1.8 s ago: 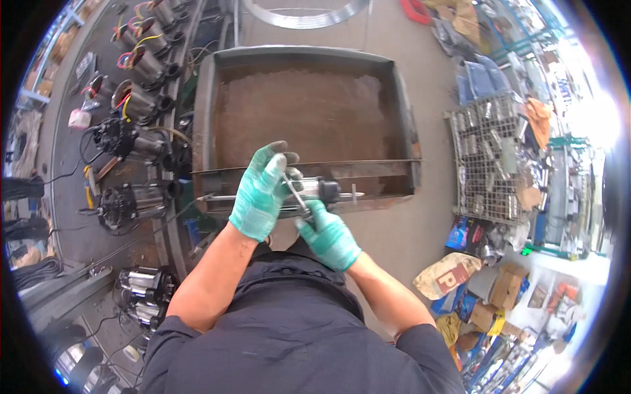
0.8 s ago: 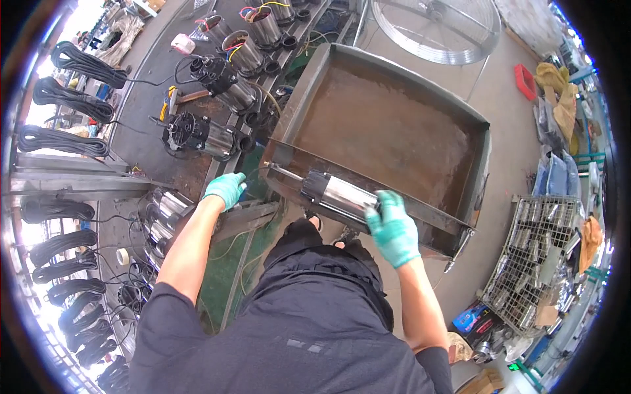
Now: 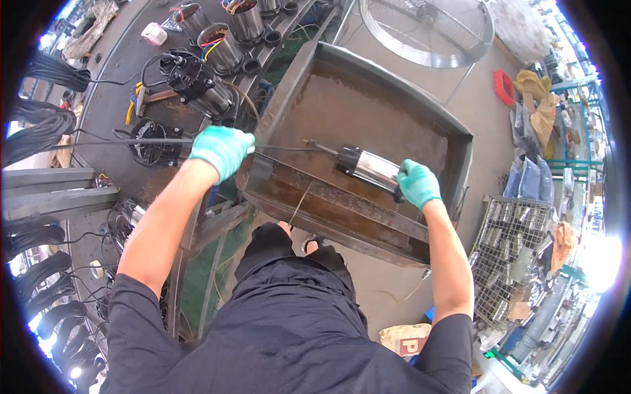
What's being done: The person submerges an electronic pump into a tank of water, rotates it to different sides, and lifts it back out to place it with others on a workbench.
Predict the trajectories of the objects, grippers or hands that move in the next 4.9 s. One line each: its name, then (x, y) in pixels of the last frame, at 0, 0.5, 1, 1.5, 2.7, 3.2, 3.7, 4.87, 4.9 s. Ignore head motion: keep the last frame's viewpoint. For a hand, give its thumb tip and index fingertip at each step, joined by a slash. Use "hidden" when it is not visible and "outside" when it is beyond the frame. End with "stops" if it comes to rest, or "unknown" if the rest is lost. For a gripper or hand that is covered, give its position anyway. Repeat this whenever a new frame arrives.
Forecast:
steel and black submersible pump with cable: (373, 169) (340, 159) (337, 162) (341, 159) (342, 159) (341, 159) (341, 159) (358, 166) (359, 167)
straight metal rod with brass tip: (321, 148) (297, 143) (292, 157) (293, 151) (297, 151) (298, 150) (297, 150) hidden hidden
left hand: (249, 148)/(242, 146) (237, 140)/(233, 139) (234, 144)/(230, 144) (232, 139)/(224, 139) (231, 141)/(223, 140) (231, 141)/(223, 139) (231, 140)/(223, 139) (359, 153)/(355, 156) (359, 153)/(355, 156)
right hand: (402, 173)/(404, 173) (367, 166)/(369, 162) (369, 159)/(373, 151) (378, 156)/(372, 149) (378, 160)/(371, 153) (377, 161)/(370, 154) (376, 160)/(371, 153) (426, 198)/(427, 193) (425, 200)/(427, 194)

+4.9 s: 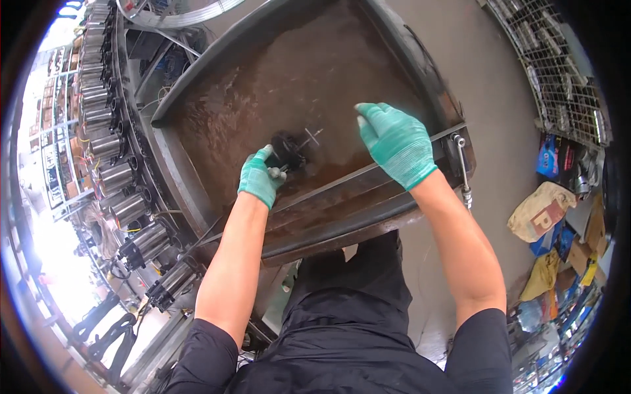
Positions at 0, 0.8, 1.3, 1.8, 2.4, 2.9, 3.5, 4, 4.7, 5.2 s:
steel and black submersible pump with cable: (285, 153) (285, 162) (287, 169) (285, 165) (282, 163) (275, 161) (272, 159) (283, 156) (272, 161) (216, 219)
metal valve rod with cross handle: (310, 139) (306, 154) (307, 165) (305, 159) (301, 157) (294, 150) (289, 146) (304, 149) (292, 154) (267, 208)
left hand: (268, 145)/(269, 151) (259, 165)/(259, 167) (268, 165)/(268, 174) (277, 170)/(273, 178) (273, 171)/(272, 178) (257, 152)/(258, 164) (251, 147)/(252, 158) (273, 159)/(272, 173) (249, 166)/(252, 175) (208, 230)/(218, 230)
right hand: (364, 118)/(362, 107) (364, 121)/(362, 110) (360, 131)/(362, 108) (364, 131)/(364, 107) (365, 129)/(363, 105) (366, 126)/(364, 104) (369, 124)/(367, 103) (370, 122)/(368, 104) (367, 110)/(368, 100) (274, 205)/(276, 190)

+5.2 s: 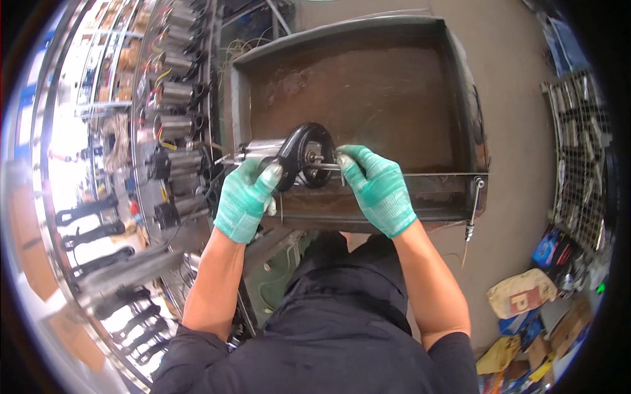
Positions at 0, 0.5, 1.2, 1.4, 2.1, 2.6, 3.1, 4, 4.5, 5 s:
steel and black submersible pump with cable: (286, 157) (286, 208) (318, 201) (325, 198) (323, 199) (331, 200) (325, 201) (341, 195) (333, 199) (340, 197)
metal valve rod with cross handle: (330, 166) (358, 208) (390, 211) (399, 206) hidden hidden hidden hidden hidden hidden
straight metal rod with brass tip: (227, 159) (231, 217) (262, 198) (266, 197) (267, 199) (262, 206) (266, 205) (263, 206) (260, 202) (242, 190)
left hand: (280, 161)/(278, 168) (327, 208)/(316, 210) (252, 198)/(254, 189) (254, 192)/(259, 190) (257, 201)/(260, 196) (256, 212)/(254, 196) (257, 204)/(256, 190) (253, 208)/(254, 191) (246, 197)/(249, 200) (242, 197)/(238, 190)
right hand: (340, 165)/(342, 157) (367, 199)/(365, 205) (386, 220)/(392, 212) (394, 218)/(400, 208) (396, 194)/(400, 213) (394, 204)/(392, 200) (383, 205)/(382, 192) (390, 218)/(403, 215) (395, 198)/(389, 198) (394, 218)/(389, 204)

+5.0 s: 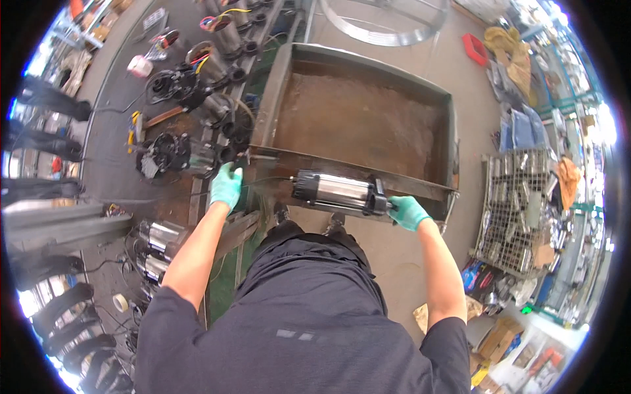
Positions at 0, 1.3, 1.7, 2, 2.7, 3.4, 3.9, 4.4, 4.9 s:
steel and black submersible pump with cable: (340, 191) (399, 193) (376, 187) (314, 186) (373, 191) (294, 190) (172, 203) stops
steel and black submersible pump with cable: (182, 156) (182, 156) (182, 156) (182, 156) (182, 156) (182, 156) (182, 156) (180, 156) (170, 173)
straight metal rod with brass tip: (240, 163) (257, 157) stops
left hand: (240, 169)/(231, 162) (352, 191)/(351, 197) (307, 170)/(311, 180) (239, 169)/(245, 176) (326, 174)/(330, 183) (202, 194)/(214, 199) (122, 199)/(130, 199) (162, 153)/(164, 151) (203, 143)/(201, 137)
right hand: (389, 212)/(383, 202) (425, 205)/(426, 201) (396, 193)/(397, 189) (351, 187)/(364, 177) (391, 192)/(391, 183) (362, 182)/(349, 166) (192, 197)/(197, 196) (228, 194)/(233, 185) (333, 196)/(331, 194)

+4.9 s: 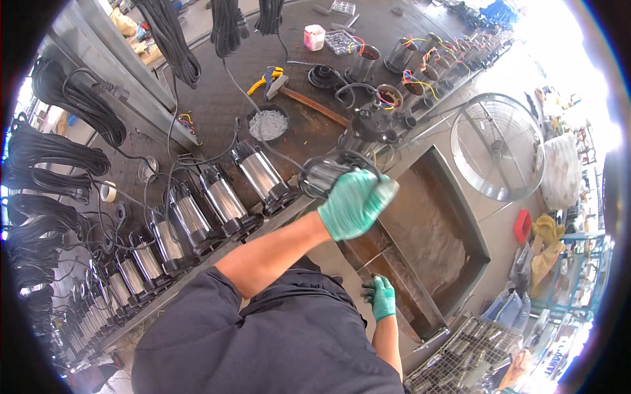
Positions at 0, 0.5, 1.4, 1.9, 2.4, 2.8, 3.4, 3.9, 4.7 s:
steel and black submersible pump with cable: (328, 177) (390, 270) (387, 273) (382, 264) (382, 264) (379, 263) (380, 262) (380, 264) (383, 269)
metal valve rod with cross handle: hidden hidden hidden (424, 330) (419, 318) (401, 301) (397, 295) (403, 302) (398, 299)
left hand: (388, 194)/(392, 189) (388, 212)/(379, 231) (367, 260)/(360, 238) (363, 257)/(359, 231) (363, 257)/(359, 231) (360, 255)/(357, 231) (360, 255)/(357, 228) (361, 256)/(357, 230) (366, 265)/(360, 234)
right hand: (377, 277)/(374, 273) (410, 302)/(415, 290) (409, 329)/(411, 331) (416, 334)/(416, 340) (419, 328)/(422, 324) (405, 306)/(406, 301) (408, 297)/(402, 297) (412, 305)/(402, 301) (402, 303)/(402, 298)

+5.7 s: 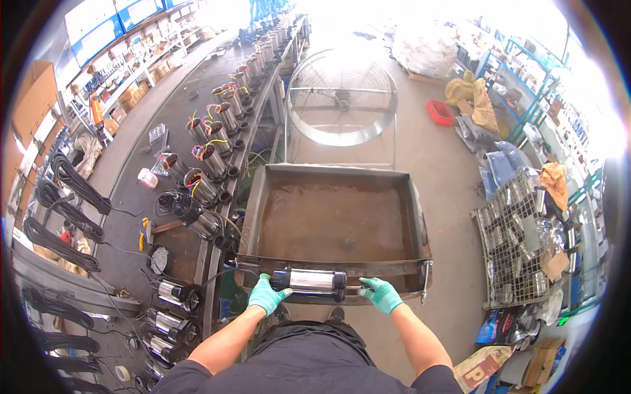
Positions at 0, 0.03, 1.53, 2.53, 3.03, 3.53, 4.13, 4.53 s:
chrome ratchet wrench: (426, 280) (426, 280) (426, 280) (380, 309) (376, 309) (392, 307) (427, 289) (412, 283)
left hand: (291, 292)/(269, 277) (291, 292)/(270, 277) (281, 288)/(265, 275) (281, 292)/(263, 276) (283, 291)/(264, 276) (282, 291)/(265, 277) (291, 292)/(269, 276) (231, 256)/(234, 259)
right hand: (359, 290)/(363, 278) (359, 289)/(363, 279) (399, 278)/(411, 273) (373, 284)/(370, 284) (371, 282)/(368, 284) (386, 284)/(386, 279) (428, 260)/(436, 256) (337, 261)/(342, 257)

